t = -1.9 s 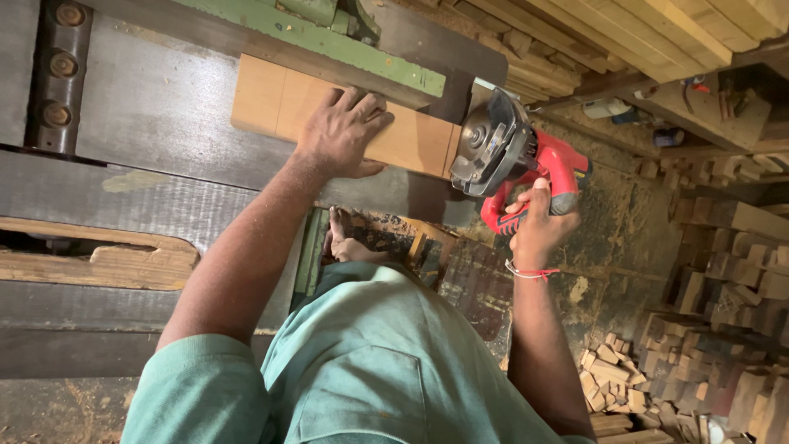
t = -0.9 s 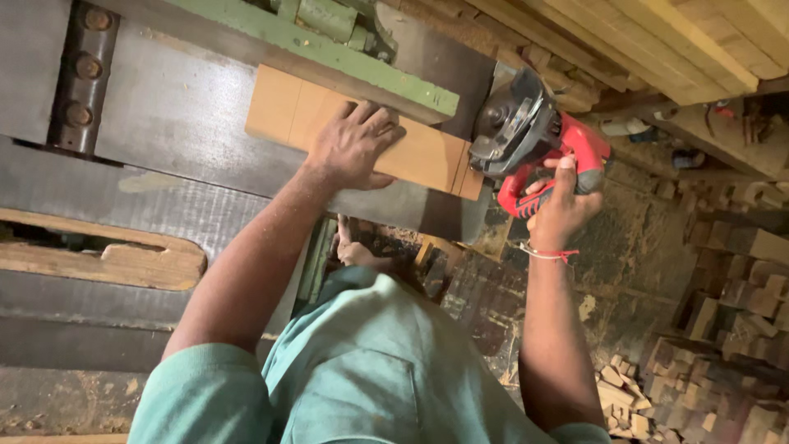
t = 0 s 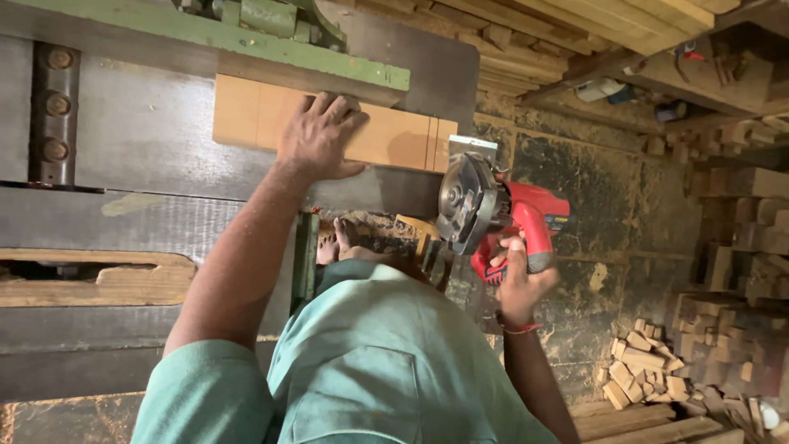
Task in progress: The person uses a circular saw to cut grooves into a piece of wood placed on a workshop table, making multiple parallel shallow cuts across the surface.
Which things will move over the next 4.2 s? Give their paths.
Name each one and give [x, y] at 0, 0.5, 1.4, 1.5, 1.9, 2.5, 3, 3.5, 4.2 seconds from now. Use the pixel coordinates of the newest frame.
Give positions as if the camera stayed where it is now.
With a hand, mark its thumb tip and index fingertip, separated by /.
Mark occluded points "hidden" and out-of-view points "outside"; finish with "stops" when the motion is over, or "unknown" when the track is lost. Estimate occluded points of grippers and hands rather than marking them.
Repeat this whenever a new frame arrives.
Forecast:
red circular saw: [497, 210] [495, 204] [495, 189] [494, 188] [495, 181] [494, 172] [494, 165] [495, 161] [495, 154]
right hand: [517, 241]/[522, 232] [515, 234]/[518, 227] [517, 218]/[520, 210] [518, 216]/[521, 210] [519, 208]/[520, 204] [520, 198]/[522, 193] [521, 194]/[521, 186] [523, 189]/[525, 181] [522, 181]/[526, 172]

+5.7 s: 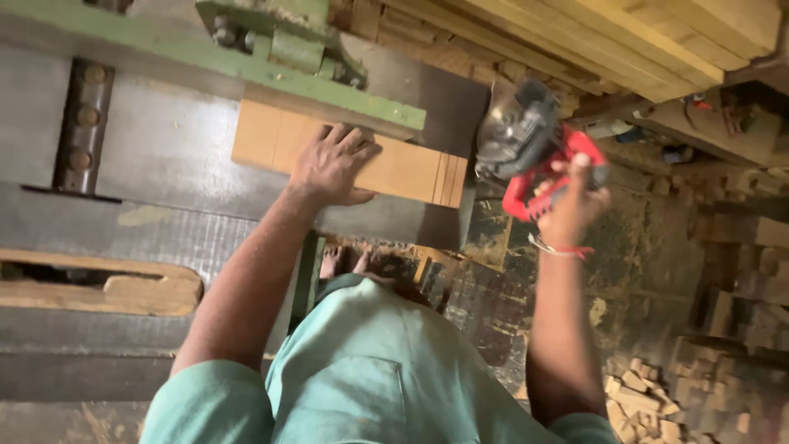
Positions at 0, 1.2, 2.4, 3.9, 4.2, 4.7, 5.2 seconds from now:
red circular saw: [539, 149] [535, 404] [551, 362] [495, 252] [493, 248] [490, 242] [489, 236]
grooved wooden board: [350, 157] [389, 162] [360, 159] [359, 151] stops
left hand: [371, 197]/[376, 149] [459, 219]/[505, 151] [303, 149]/[242, 83] [368, 196]/[360, 138] stops
right hand: [581, 155]/[571, 157] [554, 395]/[534, 396] [605, 369]/[582, 373] [504, 291]/[505, 286] [506, 282]/[506, 277] [505, 277]/[508, 275] [506, 272]/[508, 269]

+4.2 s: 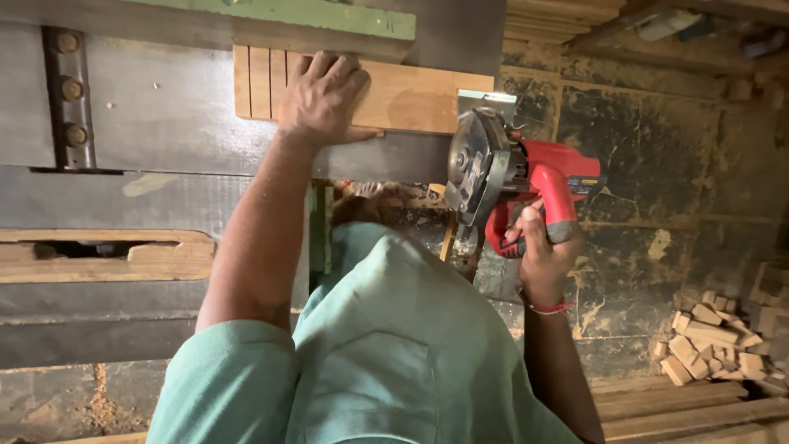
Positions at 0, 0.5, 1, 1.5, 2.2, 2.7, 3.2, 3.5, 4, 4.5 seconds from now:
red circular saw: [513, 174] [509, 168] [507, 162] [505, 157] [502, 155] [504, 149] [504, 144] [505, 140] [505, 134] [506, 127]
right hand: [529, 208]/[530, 204] [528, 204]/[532, 202] [530, 198]/[532, 196] [530, 194]/[534, 193] [529, 190]/[536, 188] [531, 183]/[536, 183] [533, 176]/[537, 175] [534, 173]/[538, 173] [535, 165]/[538, 166] [535, 158]/[539, 160]

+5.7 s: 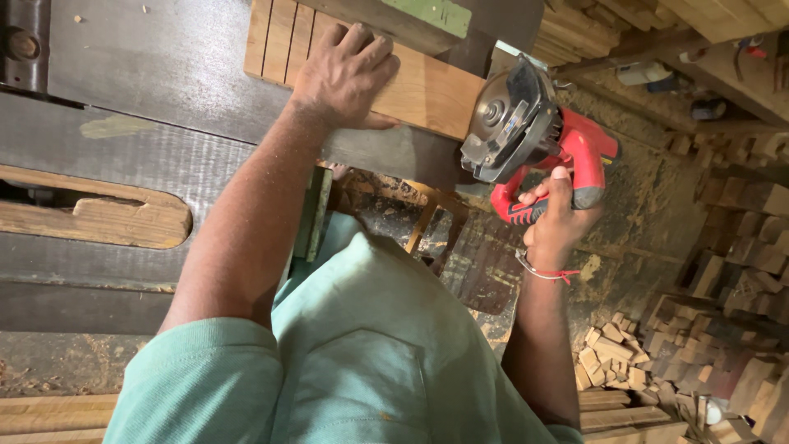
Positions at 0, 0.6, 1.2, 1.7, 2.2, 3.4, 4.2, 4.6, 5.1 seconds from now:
red circular saw: [536, 136] [537, 130] [537, 125] [538, 123] [538, 120] [543, 110] [561, 53] [561, 169] [528, 197]
right hand: [560, 169]/[562, 168] [561, 165]/[570, 148] [562, 161]/[570, 146] [563, 158]/[572, 142] [564, 154]/[571, 139] [568, 143]/[574, 129] [601, 73]/[595, 74] [591, 211]/[598, 195] [540, 233]/[545, 226]

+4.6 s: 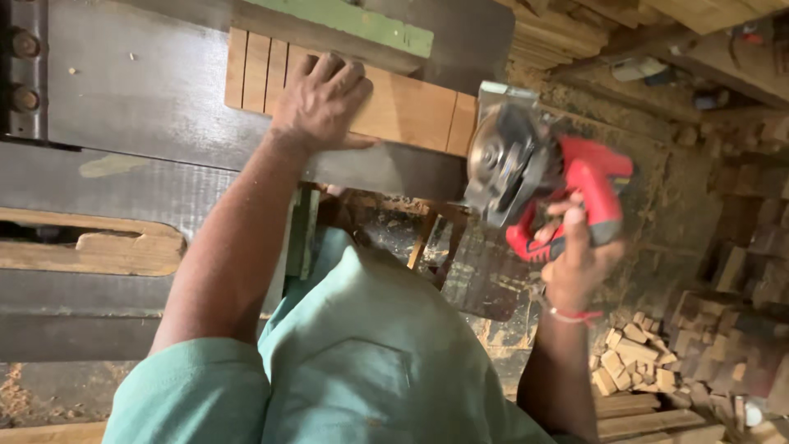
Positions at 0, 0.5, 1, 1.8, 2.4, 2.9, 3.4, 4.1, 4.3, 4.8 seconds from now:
red circular saw: [542, 171] [516, 200] [516, 191] [515, 181] [514, 173] [515, 168] [515, 161] [517, 155] [519, 151] [519, 145]
right hand: [575, 210]/[581, 193] [531, 235]/[536, 227] [533, 226]/[535, 220] [535, 214]/[540, 209] [537, 206]/[540, 201] [539, 201]/[542, 197] [540, 196]/[544, 185] [540, 187]/[544, 180] [542, 183]/[545, 178] [544, 179]/[548, 168]

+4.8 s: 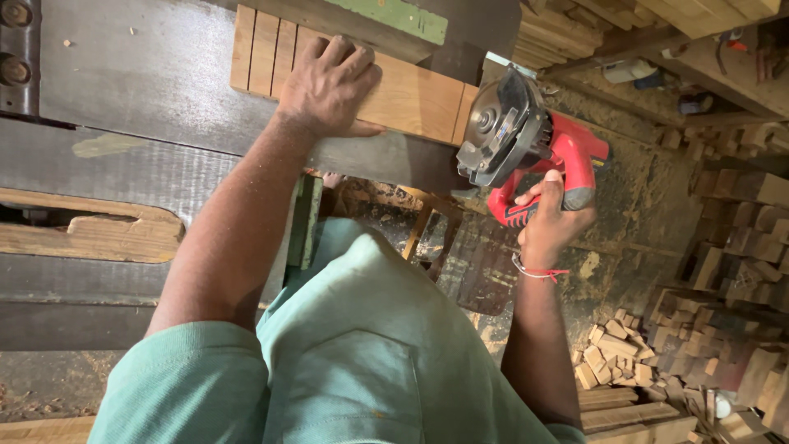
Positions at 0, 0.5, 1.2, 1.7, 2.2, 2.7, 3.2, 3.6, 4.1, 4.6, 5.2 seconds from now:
red circular saw: [529, 138] [530, 133] [530, 128] [530, 124] [531, 120] [536, 109] [554, 64] [532, 197] [522, 199] [524, 191] [528, 185]
left hand: [382, 132]/[368, 67] [381, 134]/[366, 67] [379, 133]/[367, 69] [377, 134]/[367, 70] [377, 134]/[367, 69] [377, 135]/[368, 71] [370, 142]/[363, 79] stops
right hand: [553, 172]/[557, 163] [553, 166]/[559, 153] [554, 161]/[562, 146] [556, 157]/[566, 140] [558, 151]/[566, 137] [566, 135]/[568, 125] [588, 76]/[589, 72] [560, 231]/[567, 217] [537, 236]/[544, 228] [538, 228]/[542, 225] [544, 218]/[547, 213]

